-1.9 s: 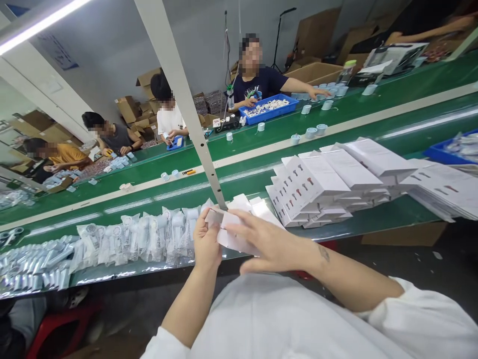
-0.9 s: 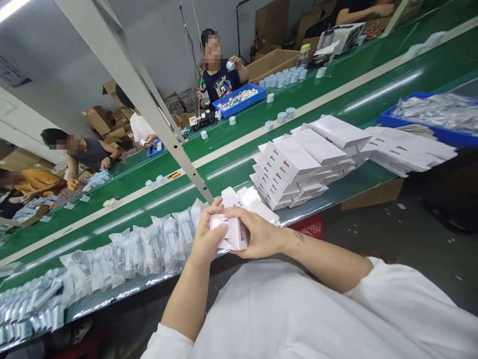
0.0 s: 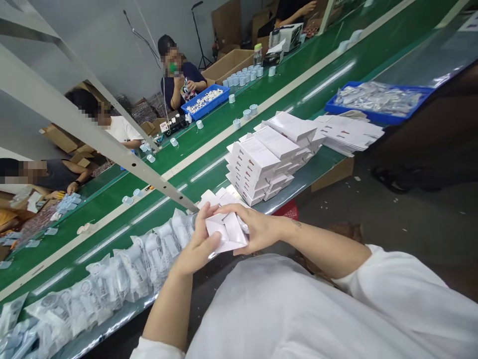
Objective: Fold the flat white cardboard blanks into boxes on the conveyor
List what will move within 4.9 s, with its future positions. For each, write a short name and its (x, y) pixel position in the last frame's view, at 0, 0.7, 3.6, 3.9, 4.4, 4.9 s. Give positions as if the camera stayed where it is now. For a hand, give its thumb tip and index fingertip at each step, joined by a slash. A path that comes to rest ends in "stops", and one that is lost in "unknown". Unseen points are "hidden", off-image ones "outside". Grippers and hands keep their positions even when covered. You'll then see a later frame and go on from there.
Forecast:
white cardboard box: (226, 232) (234, 227) (210, 214) (261, 166) (284, 126) (282, 133)
left hand: (218, 234)/(208, 203) (247, 247)/(220, 204) (199, 194)/(208, 186) (239, 158)/(243, 147) (270, 106)/(270, 101) (240, 235)/(234, 219)
right hand: (234, 253)/(220, 211) (227, 216)/(215, 214) (243, 212)/(216, 187) (288, 145)/(265, 154) (316, 150)/(314, 153) (242, 217)/(243, 212)

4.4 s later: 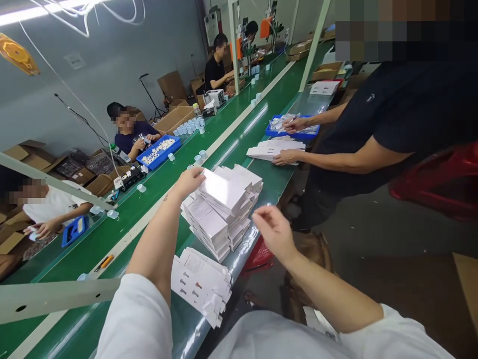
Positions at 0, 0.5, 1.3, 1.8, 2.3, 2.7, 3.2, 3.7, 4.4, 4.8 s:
white cardboard box: (200, 282) (196, 280) (174, 332) outside outside outside outside outside outside outside
left hand: (203, 174)/(203, 169) (213, 317)/(204, 292) outside/(141, 336) outside/(132, 350) outside outside outside outside outside outside
right hand: (250, 217)/(250, 217) (213, 285)/(213, 276) (163, 339)/(152, 306) outside outside outside outside outside outside outside

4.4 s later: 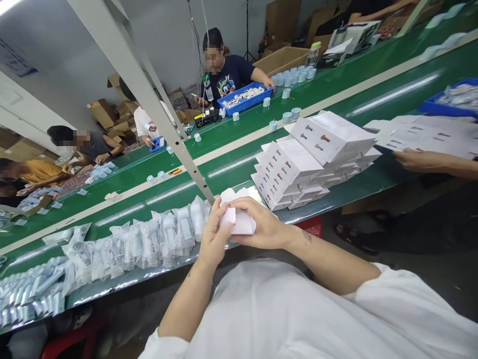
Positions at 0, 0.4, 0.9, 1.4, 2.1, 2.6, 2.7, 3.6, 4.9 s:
white cardboard box: (239, 217) (239, 225) (249, 222) (288, 193) (315, 139) (308, 139) stops
white cardboard box: (243, 198) (243, 198) (243, 198) (243, 198) (243, 198) (254, 202) (253, 202) (234, 225) (218, 210)
left hand: (227, 217)/(227, 208) (239, 221)/(226, 209) (246, 218)/(234, 204) unknown
right hand: (230, 240)/(226, 208) (238, 246)/(232, 199) (251, 248)/(242, 197) (286, 229)/(306, 167) (275, 218)/(272, 217) (261, 222)/(262, 218) (256, 217)/(257, 213) (231, 226)/(226, 221) (227, 235)/(215, 205)

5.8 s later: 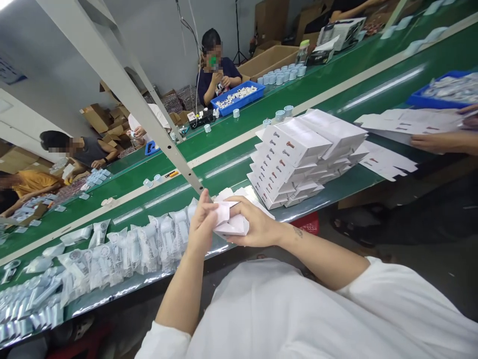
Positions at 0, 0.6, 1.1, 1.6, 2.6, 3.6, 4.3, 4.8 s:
white cardboard box: (231, 219) (240, 219) (252, 212) (261, 199) (310, 116) stops
white cardboard box: (246, 194) (246, 194) (246, 194) (246, 194) hidden (245, 204) (240, 232) (244, 236)
left hand: (222, 217)/(218, 208) (241, 214)/(230, 201) (250, 209)/(240, 196) (256, 215)/(236, 182) (268, 146)/(276, 131) (217, 197)/(216, 191) (229, 222)/(227, 220) (230, 238)/(230, 246)
right hand: (229, 237)/(225, 215) (244, 237)/(230, 201) (257, 234)/(241, 197) (264, 224)/(255, 179) unknown

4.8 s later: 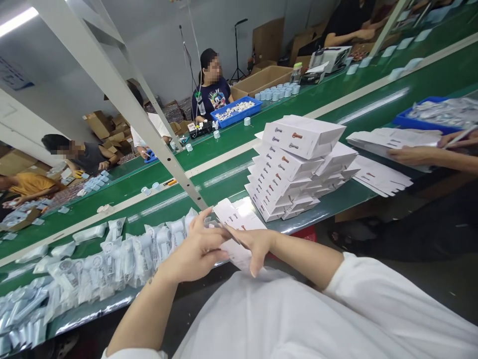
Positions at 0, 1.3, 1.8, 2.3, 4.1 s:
white cardboard box: (240, 251) (225, 226) (227, 234) (235, 238) (243, 221)
left hand: (226, 253)/(227, 261) (212, 220)/(206, 209) (226, 237)/(218, 217) (236, 232)/(221, 223) (239, 233)/(229, 212)

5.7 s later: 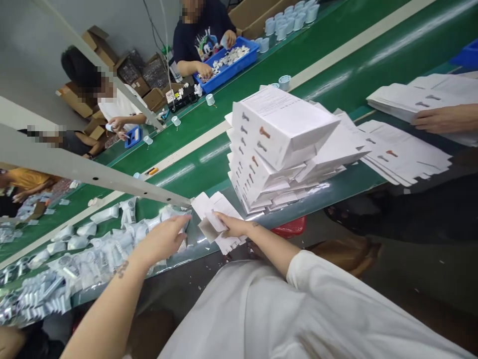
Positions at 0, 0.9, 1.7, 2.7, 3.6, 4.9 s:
white cardboard box: (214, 225) (206, 193) (202, 211) (128, 277) stops
white cardboard box: (223, 209) (222, 219) (207, 221) (187, 248) (178, 251) (182, 250)
left hand: (190, 240)/(194, 220) (226, 234)/(211, 227) (190, 253)/(197, 243) (164, 261)/(162, 263) (145, 263)/(144, 244) (163, 268)/(162, 241)
right hand: (224, 238)/(211, 212) (214, 199)/(230, 178) (219, 214)/(216, 197) (176, 272)/(174, 258) (171, 288)/(152, 241) (176, 278)/(156, 254)

